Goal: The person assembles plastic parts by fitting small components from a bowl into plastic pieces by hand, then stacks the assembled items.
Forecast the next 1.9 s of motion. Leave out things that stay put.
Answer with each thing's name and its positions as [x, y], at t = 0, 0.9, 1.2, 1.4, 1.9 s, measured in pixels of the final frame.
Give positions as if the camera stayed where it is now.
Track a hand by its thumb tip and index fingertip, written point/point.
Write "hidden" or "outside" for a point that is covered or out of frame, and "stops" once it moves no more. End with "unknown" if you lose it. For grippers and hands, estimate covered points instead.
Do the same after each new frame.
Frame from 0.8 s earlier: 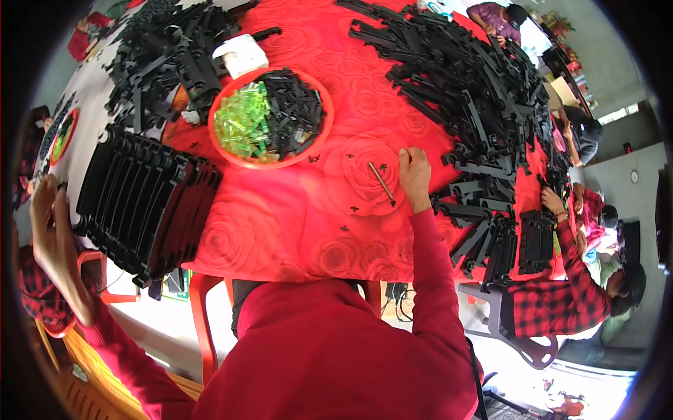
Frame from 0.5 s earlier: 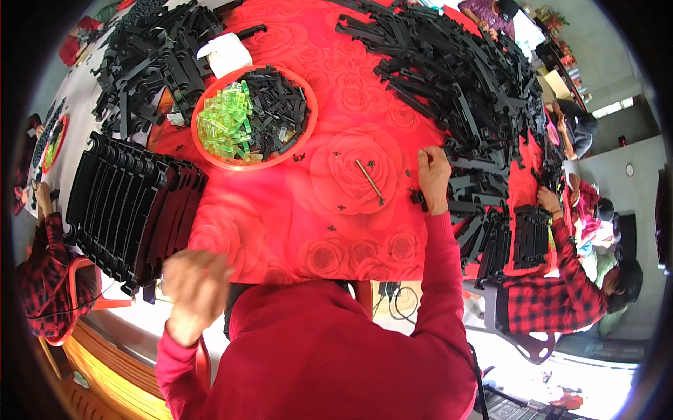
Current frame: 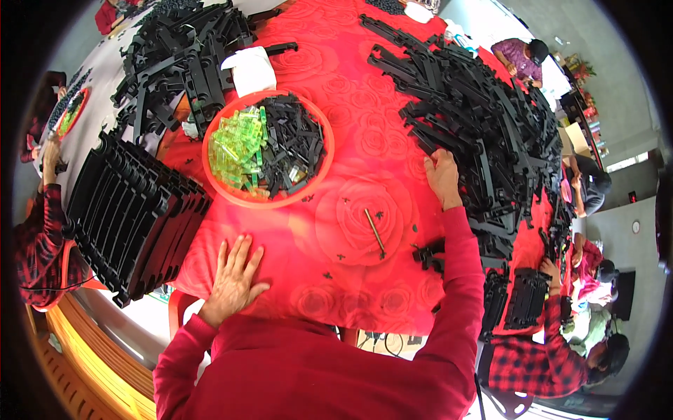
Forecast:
bunch of long black plastic pieces: [395, 67] [394, 65] [386, 73] [376, 87] [353, 145]
left hand: [267, 288]/[260, 248] [259, 319]/[254, 291] [261, 312]/[255, 282] [261, 304]/[255, 273] unknown
right hand: [427, 159]/[434, 156] [398, 64]/[416, 65] [392, 78]/[407, 77] [380, 97]/[394, 93] [369, 160]/[385, 141]

